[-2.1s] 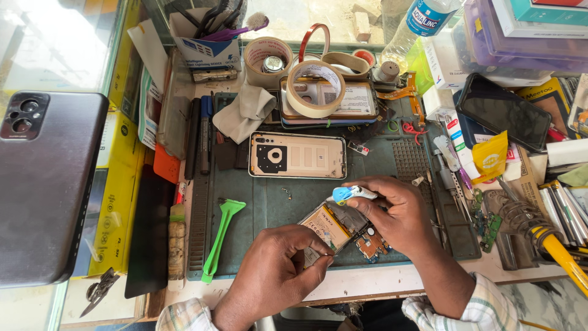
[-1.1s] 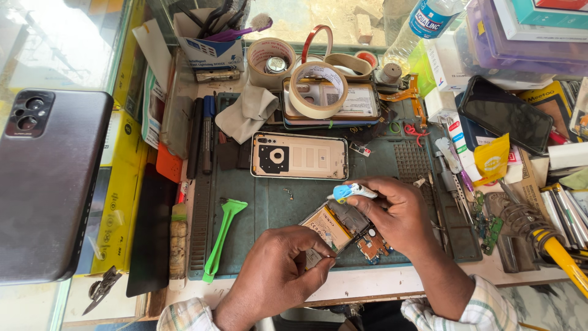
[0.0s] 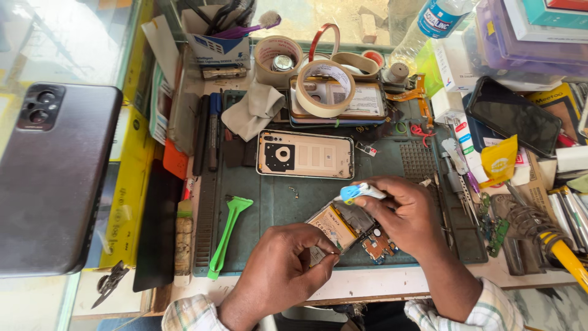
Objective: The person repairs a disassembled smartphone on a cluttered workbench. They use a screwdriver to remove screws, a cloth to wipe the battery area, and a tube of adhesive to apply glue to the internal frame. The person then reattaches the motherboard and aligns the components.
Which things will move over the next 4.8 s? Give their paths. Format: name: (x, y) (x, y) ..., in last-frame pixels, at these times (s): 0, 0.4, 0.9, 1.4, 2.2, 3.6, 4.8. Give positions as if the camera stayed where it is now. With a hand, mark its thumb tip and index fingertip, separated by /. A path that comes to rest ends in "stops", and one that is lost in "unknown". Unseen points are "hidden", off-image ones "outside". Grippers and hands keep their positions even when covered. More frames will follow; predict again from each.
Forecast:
blue and white glue tube: (357, 191) (376, 181) (351, 223) (329, 234) (346, 254) (347, 260) (432, 181)
small white glue cap: (424, 183) (424, 183) (424, 183) (426, 190) (390, 233) (385, 245) hidden
left hand: (332, 264)/(329, 258) (331, 263)/(328, 257) (345, 284)/(346, 274) (333, 266)/(329, 264) (346, 289)/(342, 284) (347, 298)/(342, 293) (339, 279)/(343, 272)
right hand: (360, 201)/(359, 187) (380, 192)/(379, 179) (354, 257)/(371, 239) (449, 213)/(444, 194) (396, 260)/(397, 239) (392, 267)/(389, 252) (474, 202)/(459, 204)

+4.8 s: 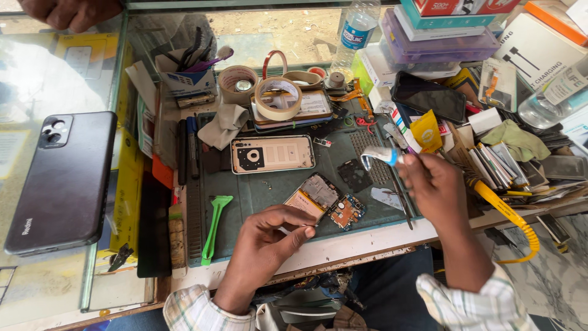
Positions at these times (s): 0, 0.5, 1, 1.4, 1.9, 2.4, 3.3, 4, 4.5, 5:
left hand: (310, 232)/(312, 226) (299, 219)/(301, 212) (310, 235)/(319, 215) (315, 239)/(323, 217) (321, 229)/(320, 231) (306, 228)/(306, 227) (292, 183)/(286, 186) (293, 188)/(287, 189) stops
right hand: (408, 159)/(400, 165) (393, 147)/(395, 135) (334, 238)/(332, 220) (333, 234)/(328, 224) (336, 238)/(338, 223) (325, 233)/(326, 219) (315, 181)/(315, 174) (311, 188)/(312, 181) (314, 190)/(306, 185) (376, 131)/(369, 123)

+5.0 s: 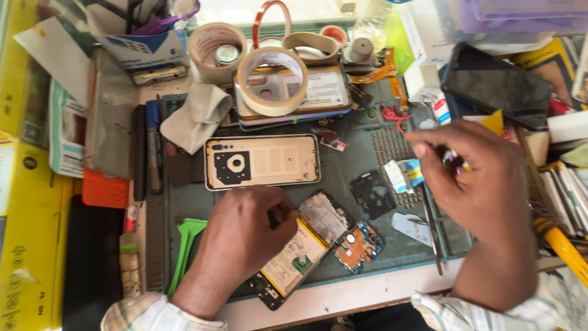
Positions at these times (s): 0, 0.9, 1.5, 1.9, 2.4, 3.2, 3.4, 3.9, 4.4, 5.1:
thin metal screwdriver: (431, 230) (430, 214) (413, 183) (398, 155) (359, 168) (355, 172) (353, 175) (351, 176) (354, 178) (357, 189)
right hand: (422, 147)/(414, 134) (429, 248)/(451, 254) outside (377, 180)/(369, 172) (320, 208)/(319, 200) (316, 209)/(315, 201) (315, 209)/(317, 201) stops

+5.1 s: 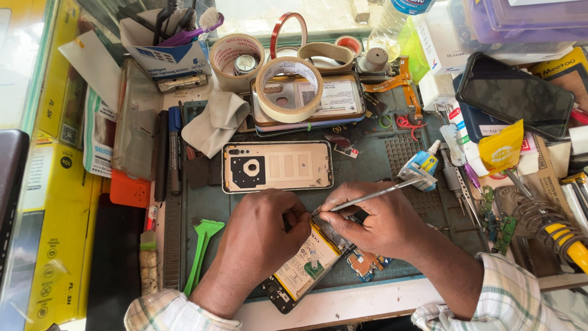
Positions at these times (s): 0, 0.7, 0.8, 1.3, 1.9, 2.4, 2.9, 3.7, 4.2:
open phone chassis with battery: (308, 257) (307, 257) (307, 257) (308, 258) (309, 256) (310, 256) (309, 254) (307, 253) (328, 272)
thin metal screwdriver: (370, 196) (368, 190) (367, 190) (368, 190) (367, 189) (395, 170) (373, 179) (369, 177) (439, 150)
left hand: (307, 220)/(297, 220) (306, 218)/(298, 218) (305, 218)/(299, 218) (305, 218)/(299, 218) (307, 219)/(305, 214) (300, 217)/(302, 212) (294, 213)/(299, 209) (301, 217)/(299, 213) (322, 230)/(320, 223)
right hand: (327, 218)/(330, 210) (327, 216)/(330, 208) (327, 216)/(331, 208) (326, 217)/(329, 209) (327, 215)/(332, 207) (342, 198)/(340, 194) (329, 210)/(331, 202) (327, 208)/(328, 199) (404, 182)/(409, 185)

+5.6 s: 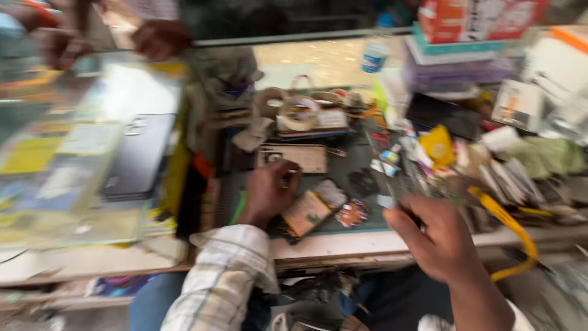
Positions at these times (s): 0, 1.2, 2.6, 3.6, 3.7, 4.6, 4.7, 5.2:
open phone chassis with battery: (309, 211) (312, 198) (315, 196) (321, 202) stops
blue and copper motherboard: (351, 213) (351, 213) (355, 199) (347, 199) (346, 201) stops
left hand: (300, 173)/(299, 168) (317, 223)/(297, 170) (314, 223)/(300, 165) (315, 227)/(315, 169) stops
right hand: (395, 216)/(410, 230) (350, 216)/(360, 187) (356, 200)/(362, 183) (349, 188)/(345, 176) (347, 192)/(345, 177) (347, 204)/(336, 182) stops

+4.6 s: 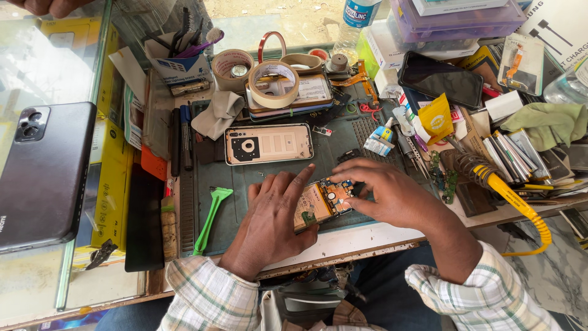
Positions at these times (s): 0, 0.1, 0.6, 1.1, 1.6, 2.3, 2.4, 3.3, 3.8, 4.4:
open phone chassis with battery: (314, 204) (314, 204) (313, 204) (314, 202) (314, 202) (326, 200) (329, 199) (370, 311) stops
blue and copper motherboard: (338, 194) (338, 194) (337, 194) (336, 194) (336, 194) (349, 185) (351, 185) (376, 276) (379, 278) (377, 273)
left hand: (310, 234)/(307, 165) (311, 233)/(308, 165) (311, 232)/(310, 166) (311, 231)/(310, 166) (311, 230)/(310, 164) (324, 228)/(310, 156) (328, 231)/(312, 158) (362, 267)/(367, 254) (369, 274)/(374, 264) (361, 263)/(372, 256)
right hand: (346, 203)/(332, 177) (345, 203)/(331, 178) (342, 201)/(332, 180) (342, 203)/(333, 185) (343, 206)/(332, 186) (361, 191)/(353, 173) (363, 191)/(355, 174) (397, 279)/(380, 258) (398, 278)/(385, 265) (394, 272)/(380, 257)

